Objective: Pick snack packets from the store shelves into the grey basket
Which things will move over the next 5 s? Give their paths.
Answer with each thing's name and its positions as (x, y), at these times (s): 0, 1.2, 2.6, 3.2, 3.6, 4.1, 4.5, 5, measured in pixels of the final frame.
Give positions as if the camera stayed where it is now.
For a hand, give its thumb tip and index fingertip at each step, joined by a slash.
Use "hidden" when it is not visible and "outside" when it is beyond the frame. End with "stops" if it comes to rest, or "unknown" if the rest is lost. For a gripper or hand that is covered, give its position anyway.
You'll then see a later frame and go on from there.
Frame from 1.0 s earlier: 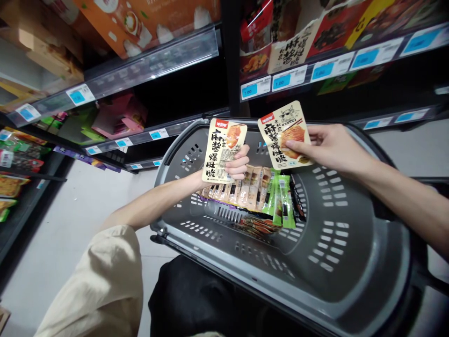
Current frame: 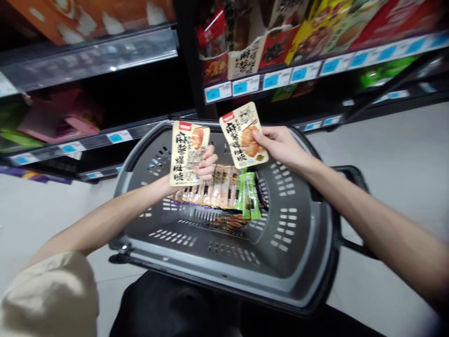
cream snack packet: (189, 154) (189, 156) (228, 159) (231, 171) (227, 174) (233, 166) (242, 165) (228, 176)
cream snack packet: (243, 136) (315, 111) (235, 155) (237, 168) (237, 169) (236, 162) (245, 163) (230, 175)
left hand: (210, 150)/(201, 156) (208, 154)/(200, 160) (228, 161)/(222, 154) (233, 174)/(230, 164) (233, 170)/(228, 162) (224, 170)/(228, 159) (230, 165)/(237, 159) (222, 186)/(225, 176)
right hand: (248, 133)/(246, 141) (285, 111)/(272, 128) (238, 164)/(245, 162) (237, 175)/(238, 160) (239, 176)/(239, 167) (236, 171)/(235, 165) (240, 166)/(236, 158) (238, 174)/(226, 174)

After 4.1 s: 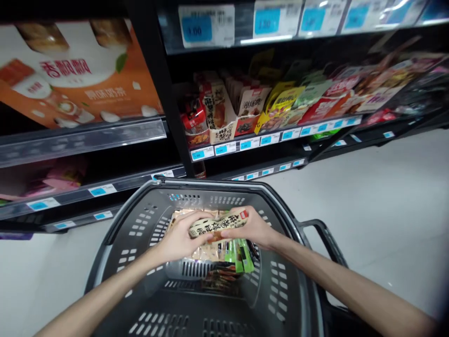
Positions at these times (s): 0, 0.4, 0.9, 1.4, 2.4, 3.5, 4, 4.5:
cream snack packet: (217, 227) (226, 225) (214, 228) (212, 148) hidden hidden hidden hidden
cream snack packet: (220, 223) (229, 223) (216, 227) (214, 146) (215, 114) hidden hidden hidden
left hand: (210, 232)/(213, 218) (215, 226)/(221, 217) (209, 241)/(211, 227) outside/(226, 335) outside unknown
right hand: (221, 238)/(220, 225) (224, 230)/(220, 217) (223, 226)/(212, 226) (225, 149)/(211, 146) (213, 102)/(206, 88) (187, 221)/(185, 224) (188, 227)/(186, 227) (191, 231)/(185, 229)

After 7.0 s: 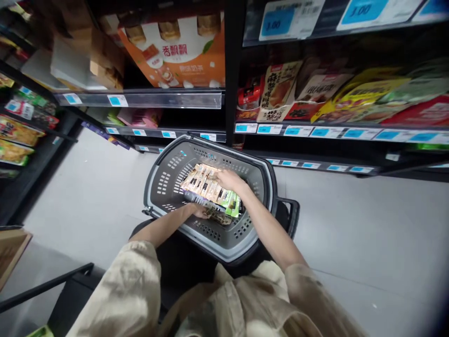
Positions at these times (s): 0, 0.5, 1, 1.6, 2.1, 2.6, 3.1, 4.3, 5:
cream snack packet: hidden hidden (210, 207) (208, 170) (201, 161) (190, 170) hidden (177, 148) (129, 152)
left hand: (206, 218)/(203, 215) (209, 227)/(206, 219) (209, 199)/(206, 201) (206, 163)/(200, 170) (196, 157)/(198, 153) (182, 166)/(186, 165) (179, 174)/(179, 174) (177, 152)/(175, 144) (134, 142)/(140, 146)
right hand: (218, 180)/(215, 180) (219, 177)/(216, 178) (213, 183)/(212, 186) (208, 172)/(209, 169) (196, 160)/(199, 158) (189, 171)/(190, 173) (187, 165)/(188, 164) (176, 140)/(178, 140) (180, 136)/(182, 138)

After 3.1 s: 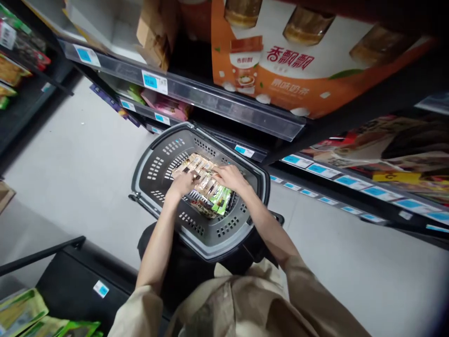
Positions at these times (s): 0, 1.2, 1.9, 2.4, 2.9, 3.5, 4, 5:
cream snack packet: hidden (211, 161) (158, 159) (163, 158) (201, 162) (202, 160) (217, 163) (373, 137)
cream snack packet: hidden (217, 159) (220, 154) (243, 154) (226, 147) (207, 159) (221, 164) (378, 138)
left hand: (200, 183)/(199, 181) (210, 165)/(208, 154) (167, 147)/(173, 154) (162, 147)/(176, 151) (195, 154)/(194, 157) (211, 163)/(202, 150) (217, 165)/(214, 158) (222, 175)/(221, 170)
right hand: (213, 176)/(212, 173) (217, 156)/(214, 151) (221, 152)/(220, 151) (230, 150)/(223, 150) (223, 152)/(224, 155) (208, 162)/(213, 154) unknown

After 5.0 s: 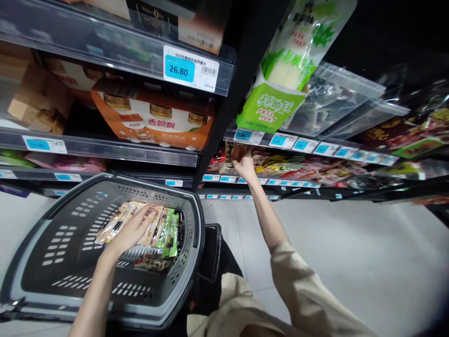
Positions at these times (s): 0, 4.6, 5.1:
right hand: (230, 157)/(242, 143) (147, 195)/(150, 191) (148, 192)/(150, 190)

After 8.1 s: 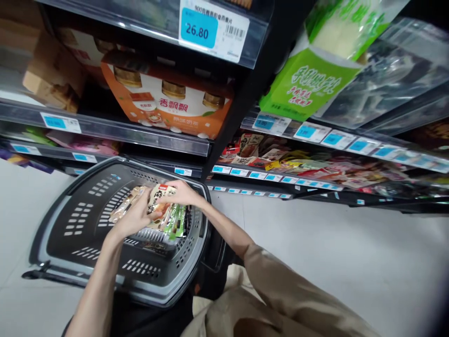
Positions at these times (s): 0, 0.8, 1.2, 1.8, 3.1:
cream snack packet: (159, 203) (251, 155) (252, 149) hidden hidden
cream snack packet: (162, 201) (255, 155) (256, 149) hidden hidden
left hand: (162, 209)/(159, 189) (161, 197)/(160, 190) (162, 200)/(162, 197) (147, 213)/(146, 206) (133, 212)/(134, 203)

